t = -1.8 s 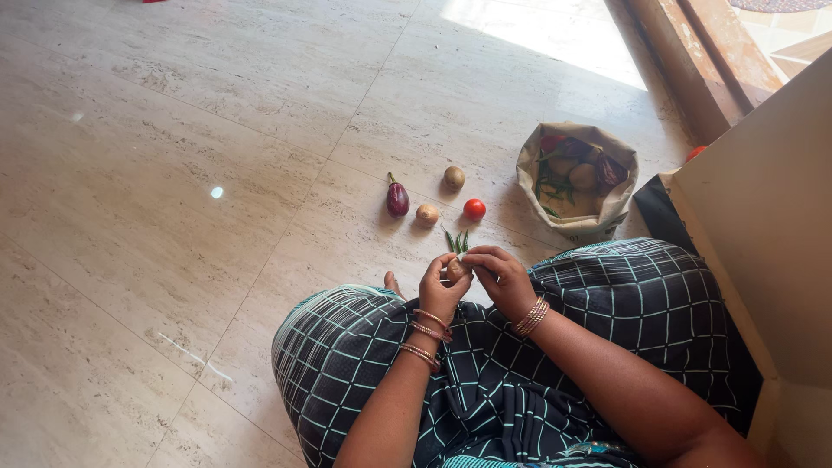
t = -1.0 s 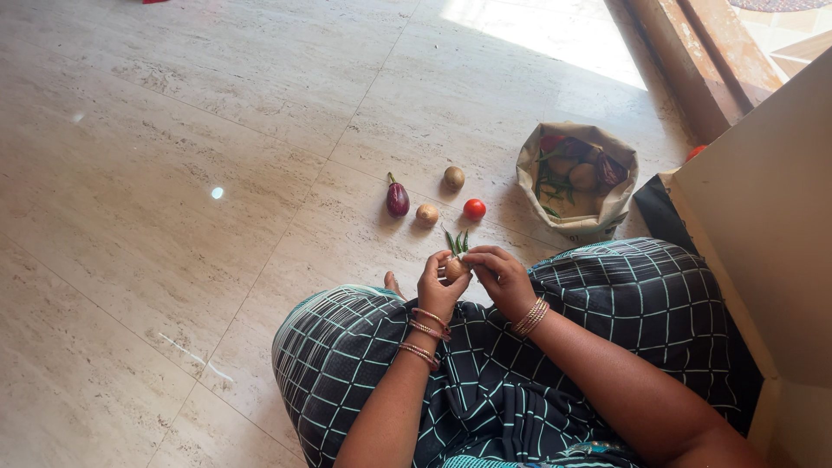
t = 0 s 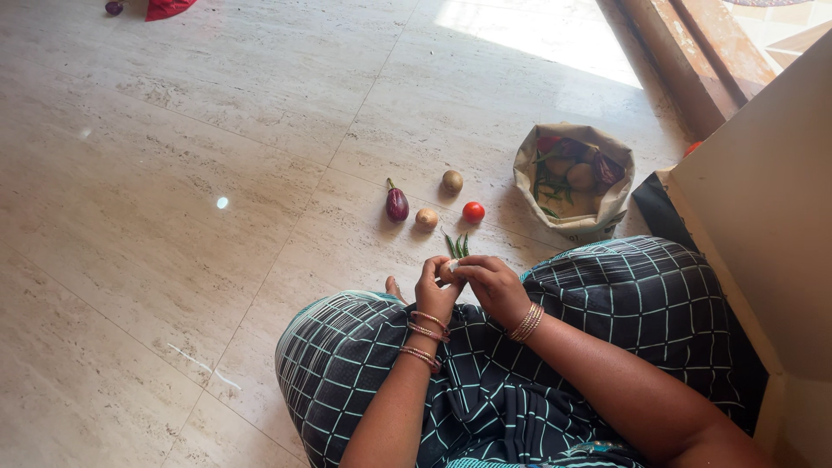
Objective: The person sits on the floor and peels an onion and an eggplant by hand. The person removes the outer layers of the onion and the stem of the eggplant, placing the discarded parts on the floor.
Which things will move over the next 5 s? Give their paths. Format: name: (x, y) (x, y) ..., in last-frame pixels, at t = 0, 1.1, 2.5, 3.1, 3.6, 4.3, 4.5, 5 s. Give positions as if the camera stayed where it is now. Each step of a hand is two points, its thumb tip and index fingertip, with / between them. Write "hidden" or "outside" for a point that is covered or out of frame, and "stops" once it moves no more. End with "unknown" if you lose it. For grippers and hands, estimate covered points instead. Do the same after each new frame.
small grey cloth: (455, 266) (470, 279) (458, 269) (477, 280) (477, 279) (460, 269) (468, 266) (478, 280)
left hand: (466, 275)/(448, 260) (440, 261)/(441, 253) (443, 264)/(449, 255) (448, 267)/(454, 262) stops

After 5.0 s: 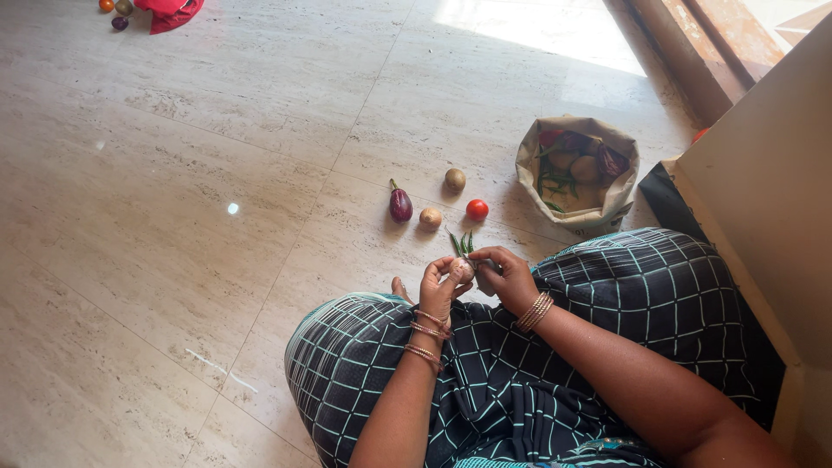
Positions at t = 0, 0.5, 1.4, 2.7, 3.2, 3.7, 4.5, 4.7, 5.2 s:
small tan onion: (462, 269) (457, 267) (457, 270) (460, 268) (443, 263) (422, 249) (446, 252) stops
small grey cloth: (484, 277) (469, 262) (468, 262) (475, 253) (476, 249) (467, 280) (474, 282) (481, 247) (450, 244)
left hand: (457, 269)/(453, 262) (462, 272)/(454, 256) (470, 276)/(457, 263) (461, 267)/(455, 256) (441, 253)/(444, 253) (414, 242)/(417, 242) (445, 245)/(439, 245) (451, 249)/(444, 244) (457, 254)/(447, 240)
right hand: (480, 268)/(471, 257) (478, 270)/(469, 261) (478, 272)/(470, 264) (478, 228)/(464, 227) (473, 239)/(466, 227) (457, 280)/(452, 259) (470, 277)/(465, 261) (481, 237)/(474, 228) (451, 252)/(442, 243)

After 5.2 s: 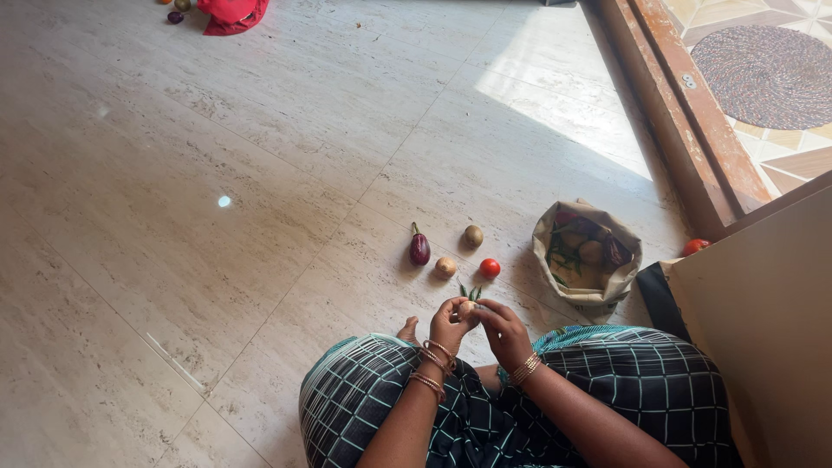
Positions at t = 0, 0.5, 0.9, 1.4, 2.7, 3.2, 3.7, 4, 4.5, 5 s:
small tan onion: (468, 311) (469, 306) (484, 316) (480, 318) (484, 320) (485, 321) (482, 308) (484, 307) (486, 307) (477, 307)
small grey cloth: (482, 312) (487, 313) hidden hidden (501, 327) (502, 323) (502, 318) (505, 315) (505, 313) (498, 308)
left hand: (478, 317)/(469, 301) (475, 308)/(468, 292) (497, 317)/(490, 299) (496, 320)/(489, 298) (492, 319)/(485, 307) (493, 320)/(485, 309) (481, 309)/(478, 300) (486, 312)/(481, 296) (484, 306)/(484, 293) (480, 306)/(478, 302)
right hand: (482, 320)/(475, 310) (490, 318)/(486, 303) (501, 320)/(494, 310) (498, 325)/(492, 314) (494, 311)/(487, 300) (505, 319)/(499, 309) (501, 310)/(498, 301) (501, 304)/(500, 294) (503, 304)/(497, 297) (494, 312)/(496, 295)

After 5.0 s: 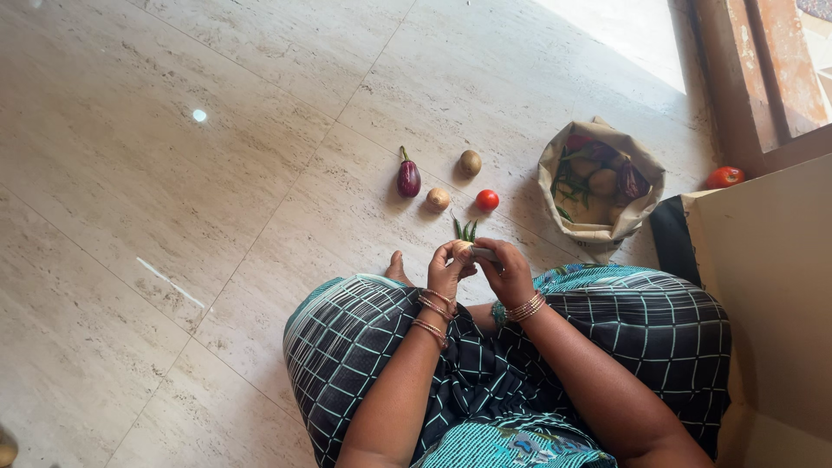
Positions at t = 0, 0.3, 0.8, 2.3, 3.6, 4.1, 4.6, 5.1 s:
small tan onion: (462, 250) (461, 249) (473, 265) (473, 256) (475, 257) (462, 253) (472, 257) (477, 259)
small grey cloth: (482, 255) (487, 256) (488, 253) (496, 260) (494, 266) (481, 272) (495, 254) (493, 264)
left hand: (464, 249)/(463, 244) (457, 247)/(457, 243) (480, 262)/(475, 254) (471, 254)/(475, 243) (474, 259)/(471, 247) (455, 246)/(458, 243) (468, 252)/(467, 250) (474, 256)/(477, 248)
right hand: (478, 259)/(481, 241) (482, 259)/(485, 245) (488, 256)/(488, 237) (492, 256)/(497, 231) (492, 254)/(489, 246) (480, 268)/(476, 260) (498, 255)/(497, 244) (493, 252)/(487, 242)

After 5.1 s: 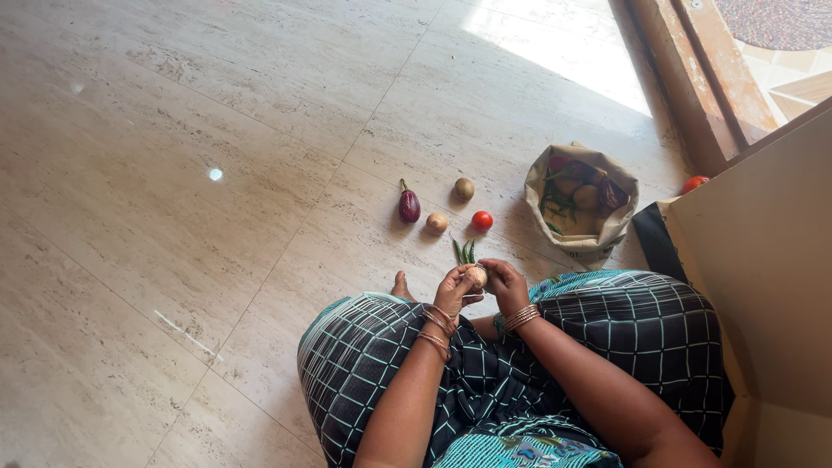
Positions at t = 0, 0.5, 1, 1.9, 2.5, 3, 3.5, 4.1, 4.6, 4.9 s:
left hand: (471, 274)/(473, 267) (478, 274)/(472, 255) (471, 274)/(463, 263) (489, 284)/(476, 266) (488, 286)/(475, 268) (493, 292)/(482, 269) stops
right hand: (488, 268)/(481, 259) (479, 286)/(466, 276) (483, 277)/(478, 261) (487, 292)/(474, 283) (491, 286)/(481, 272) stops

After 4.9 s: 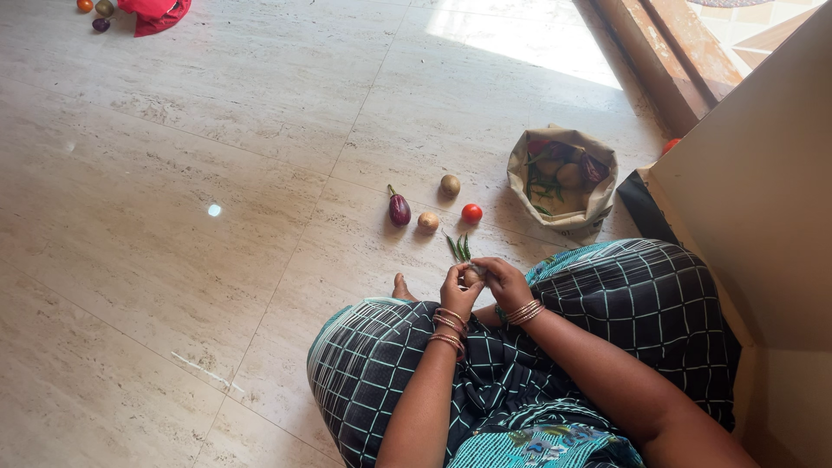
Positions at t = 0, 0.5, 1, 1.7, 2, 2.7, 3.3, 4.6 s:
small tan onion: (472, 276) (473, 276) (464, 276) (458, 273) (453, 280) (451, 276) (455, 275) (462, 276)
small grey cloth: (482, 273) (481, 268) (477, 272) (471, 274) (463, 279) (463, 281) (468, 284) (471, 274)
left hand: (486, 275)/(471, 262) (483, 275)/(473, 258) (482, 272)/(467, 256) (457, 265)/(457, 258) (454, 271)/(453, 271) (441, 261)/(448, 262) (454, 266)/(457, 261) (466, 266)/(464, 260)
right hand: (486, 276)/(473, 261) (486, 274)/(476, 260) (483, 277)/(472, 262) (481, 282)/(471, 269) (477, 286)/(465, 275) (479, 288)/(466, 282) (478, 286)/(468, 278) (483, 279)/(471, 266)

